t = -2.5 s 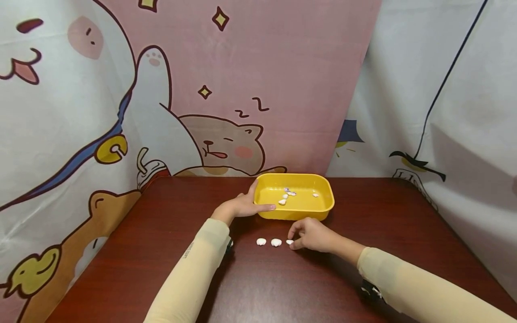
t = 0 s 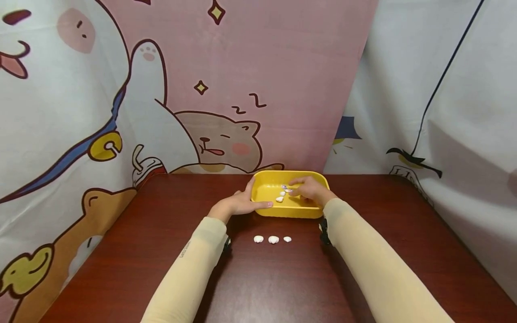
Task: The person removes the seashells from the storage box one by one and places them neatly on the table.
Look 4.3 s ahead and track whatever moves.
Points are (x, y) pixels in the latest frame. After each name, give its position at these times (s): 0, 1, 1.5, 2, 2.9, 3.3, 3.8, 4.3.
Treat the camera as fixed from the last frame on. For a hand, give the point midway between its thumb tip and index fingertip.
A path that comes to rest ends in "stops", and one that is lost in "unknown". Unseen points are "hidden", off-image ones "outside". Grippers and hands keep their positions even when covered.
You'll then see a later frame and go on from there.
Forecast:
right hand: (295, 190) (297, 193) (296, 194) (297, 197) (294, 200) (292, 202) (292, 199) (290, 194)

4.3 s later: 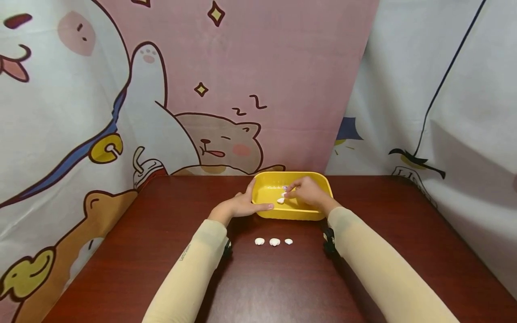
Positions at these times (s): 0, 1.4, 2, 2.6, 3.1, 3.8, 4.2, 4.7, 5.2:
tiny white seashell: (288, 193) (298, 200) (310, 216) (303, 240) stops
right hand: (291, 196) (305, 203) (316, 220) (309, 244) (306, 246) (306, 245) (307, 247) (306, 240) (300, 215)

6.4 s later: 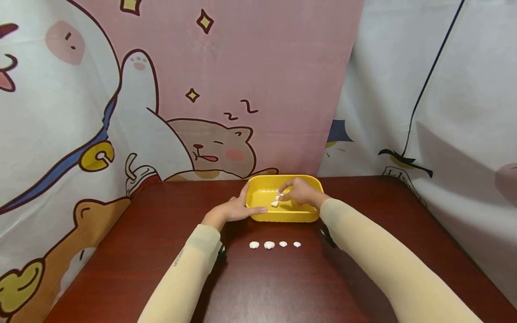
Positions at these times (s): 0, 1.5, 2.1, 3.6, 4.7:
larger white seashell: (275, 204) (275, 203) (275, 203) (279, 196) (296, 197)
right hand: (285, 197) (281, 206) (281, 206) (284, 198) (301, 200)

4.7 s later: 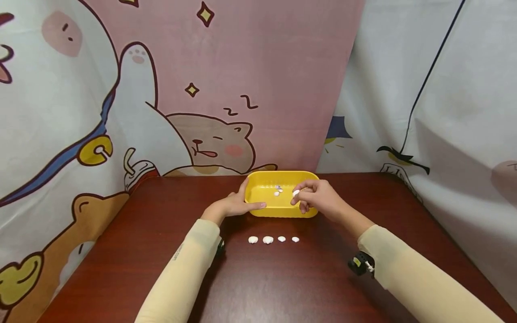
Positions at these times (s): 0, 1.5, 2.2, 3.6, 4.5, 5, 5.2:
larger white seashell: (296, 193) (309, 238) stops
right hand: (301, 196) (314, 241) (315, 242) (309, 229) (287, 193) stops

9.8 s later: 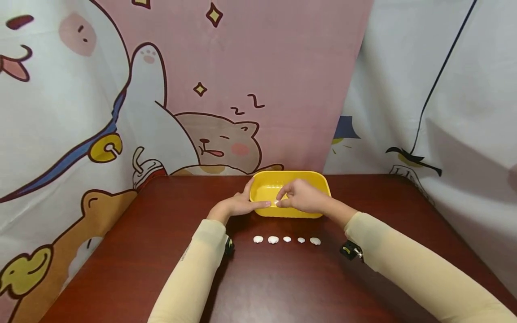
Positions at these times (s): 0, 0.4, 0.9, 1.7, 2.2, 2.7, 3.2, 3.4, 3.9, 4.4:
small round white seashell: (278, 203) (268, 225) (266, 248) (261, 260) (264, 260) stops
right hand: (283, 205) (274, 229) (273, 251) (267, 263) (271, 261) (269, 263) (268, 264) (268, 265) (270, 205) (292, 191)

